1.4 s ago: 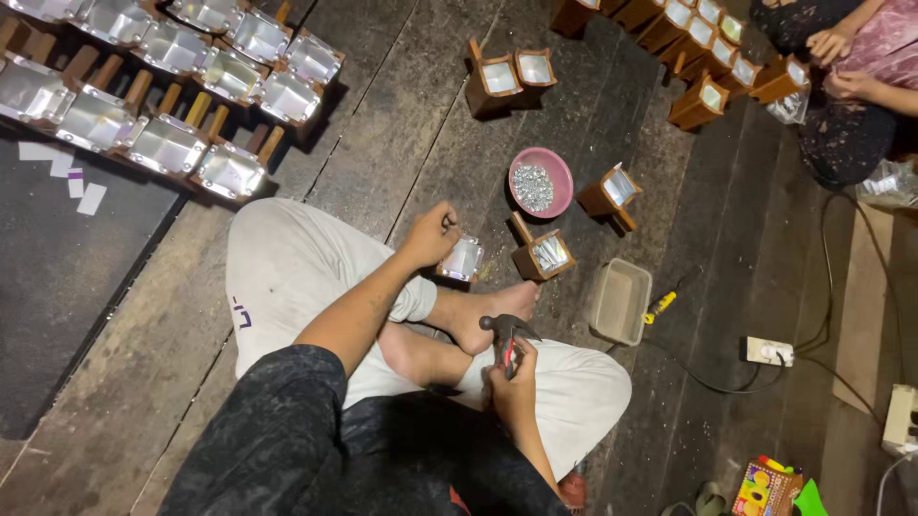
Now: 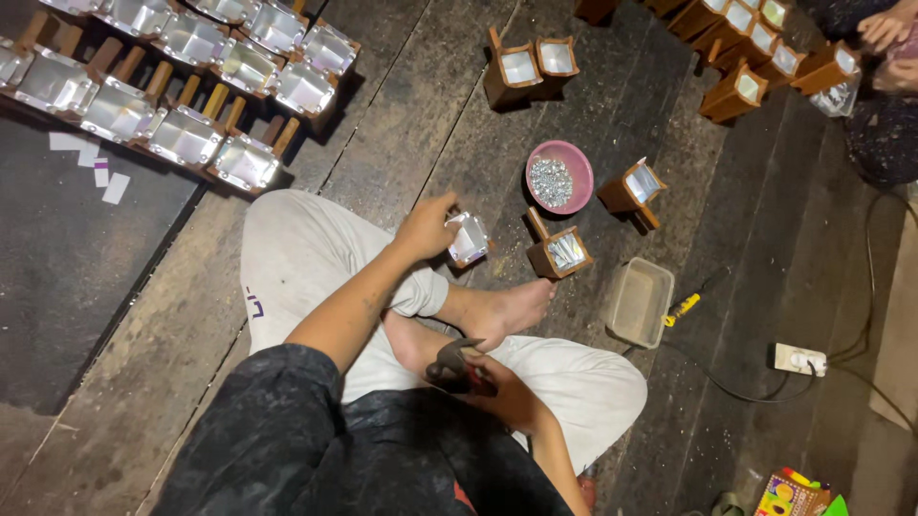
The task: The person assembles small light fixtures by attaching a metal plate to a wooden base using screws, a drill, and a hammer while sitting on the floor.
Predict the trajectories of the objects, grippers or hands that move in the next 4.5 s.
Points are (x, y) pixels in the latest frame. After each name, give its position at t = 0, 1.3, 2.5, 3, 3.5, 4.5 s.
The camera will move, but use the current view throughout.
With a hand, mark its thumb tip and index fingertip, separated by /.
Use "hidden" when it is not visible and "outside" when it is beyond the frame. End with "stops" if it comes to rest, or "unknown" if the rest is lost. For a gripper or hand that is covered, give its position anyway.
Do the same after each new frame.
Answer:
wooden box with handle and metal plate: (465, 239) (416, 31) (354, 17) stops
wooden box with handle and metal plate: (514, 73) (514, 73) (519, 63) (487, 112) (477, 209) (472, 216)
hammer with red and black handle: (466, 373) (486, 387) hidden (487, 382) stops
left hand: (456, 224)/(459, 210) (430, 55)/outside (513, 113)/(530, 64) (491, 136)/(481, 128) (486, 225)/(465, 215) (457, 213)/(460, 193)
right hand: (462, 400)/(462, 357) (519, 387)/(525, 373) (523, 372)/(531, 374) (530, 368)/(538, 372) (538, 376)/(542, 367) (538, 359)/(536, 352)

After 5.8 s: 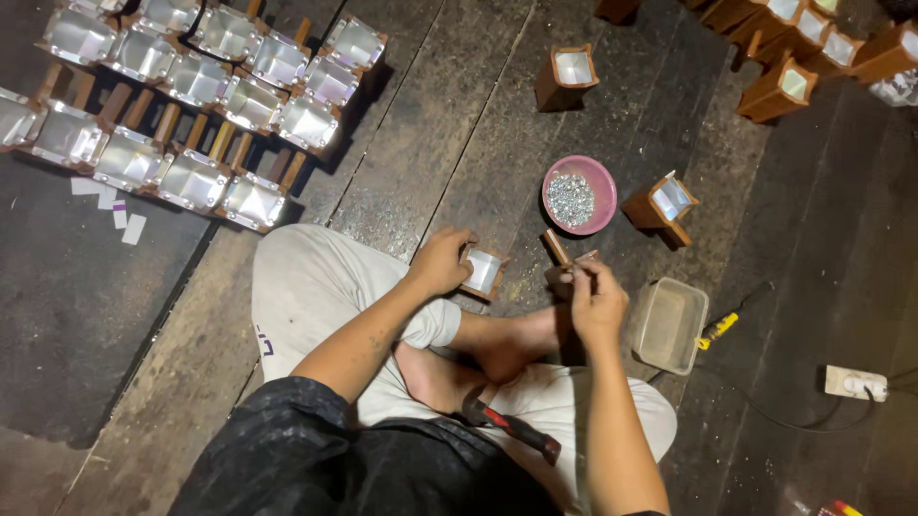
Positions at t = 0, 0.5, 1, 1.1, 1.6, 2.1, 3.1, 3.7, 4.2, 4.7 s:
small metal strip: (582, 259) (487, 252) (482, 254) (487, 253) (487, 253) (486, 252) (488, 255) (487, 254) (485, 254) hidden
left hand: (468, 262)/(476, 244) (476, 259)/(484, 234) (478, 252)/(490, 241) (478, 251)/(489, 240) (478, 252)/(491, 233) (485, 253)/(498, 235) (485, 254)/(498, 233) (487, 256)/(497, 225) (489, 255)/(498, 231) (486, 252)/(484, 249)
right hand: (580, 271)/(579, 266) (500, 254)/(498, 254) (489, 259)/(488, 256) (491, 261)/(495, 255) (491, 261)/(496, 253) (489, 260)/(494, 251) (489, 259)/(494, 250) (493, 260)/(495, 252) (634, 395)/(653, 393) unknown

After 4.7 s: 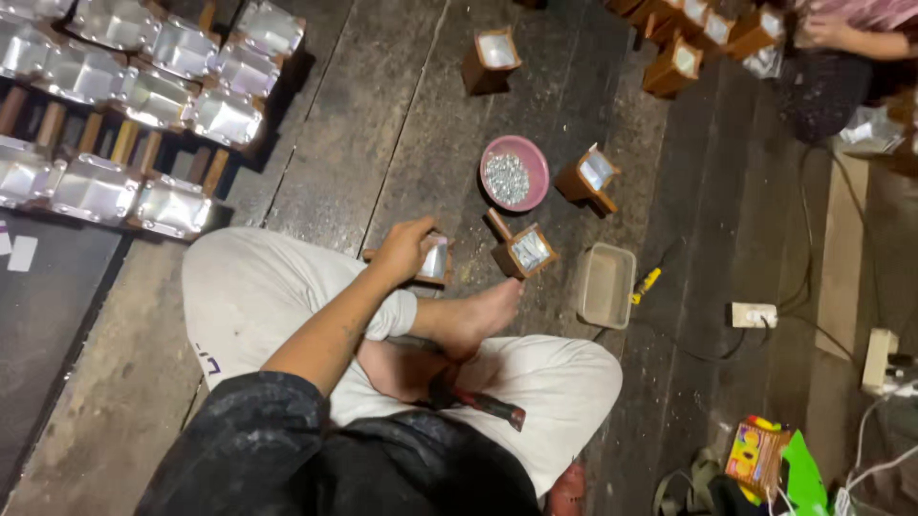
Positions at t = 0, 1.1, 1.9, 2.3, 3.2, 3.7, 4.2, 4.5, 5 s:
red electric drill: hidden (663, 345) (537, 254) (529, 251) (505, 237) stops
left hand: (440, 238)/(437, 235) (447, 241)/(448, 227) (439, 242)/(445, 228) (438, 241)/(445, 226) (438, 245)/(447, 226) (438, 243)/(447, 225) (439, 244)/(445, 224) (434, 245)/(431, 214) (432, 245)/(429, 217)

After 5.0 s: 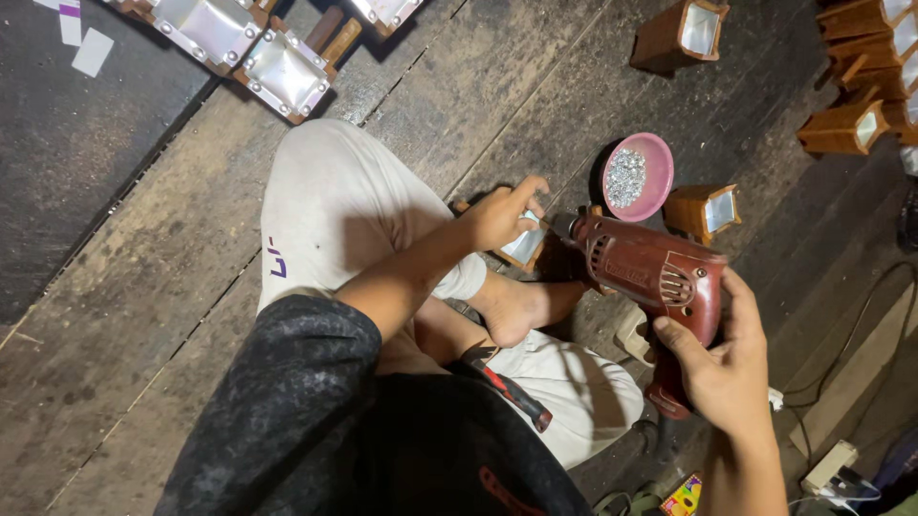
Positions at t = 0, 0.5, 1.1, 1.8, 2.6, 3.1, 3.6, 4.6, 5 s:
red electric drill: (653, 269) (668, 283) (651, 281) (637, 268) (635, 267) (640, 264) (638, 264) (632, 255) (634, 254)
right hand: (661, 326)/(709, 264) (676, 339)/(729, 285) (660, 333)/(709, 279) (642, 319)/(687, 266) (617, 316)/(667, 267) (645, 310)/(683, 257) (648, 309)/(687, 256) stops

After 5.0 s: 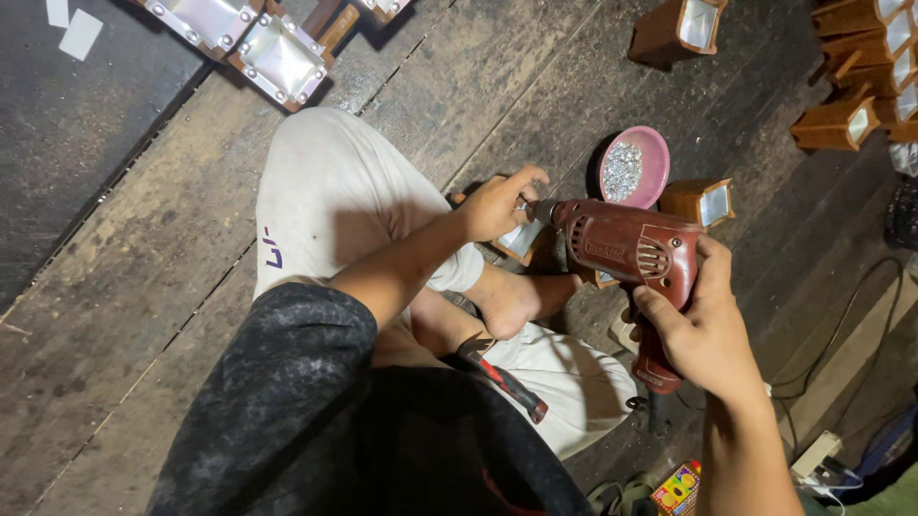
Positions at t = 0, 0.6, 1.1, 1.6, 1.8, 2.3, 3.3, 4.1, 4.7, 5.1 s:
right hand: (647, 293)/(684, 242) (662, 296)/(703, 241) (651, 300)/(694, 247) (646, 298)/(687, 247) (646, 299)/(689, 247) (646, 302)/(688, 250) stops

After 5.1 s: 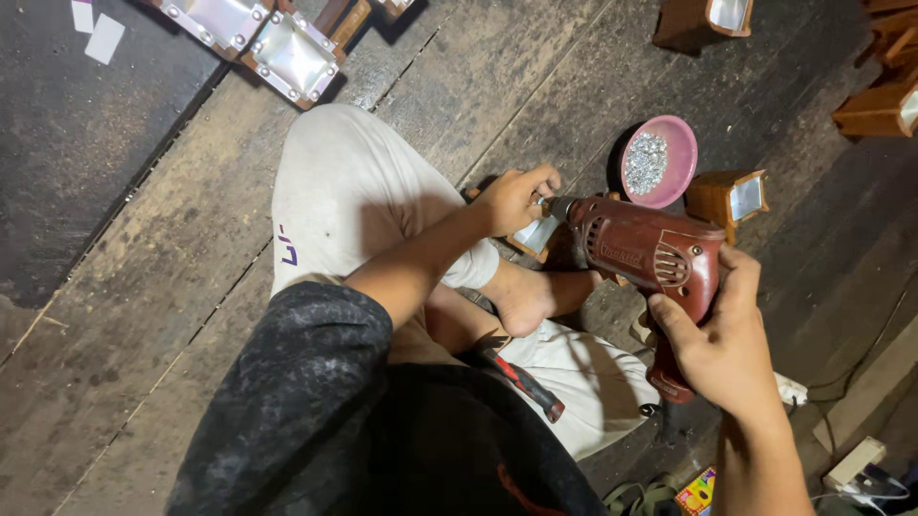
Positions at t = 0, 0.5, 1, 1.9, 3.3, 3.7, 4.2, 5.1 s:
red electric drill: (651, 248) (651, 250) (647, 248) (749, 469) hidden hidden hidden hidden
left hand: (538, 210)/(554, 190) (535, 209)/(554, 191) (530, 209)/(553, 193) (544, 213)/(552, 190) (558, 219)/(549, 200) stops
right hand: (661, 305)/(710, 254) (662, 302)/(708, 252) (658, 300)/(708, 251) (756, 488)/(797, 474) (643, 176)/(653, 162) (637, 176)/(643, 172) (656, 169)/(658, 166) (567, 218)/(566, 209)

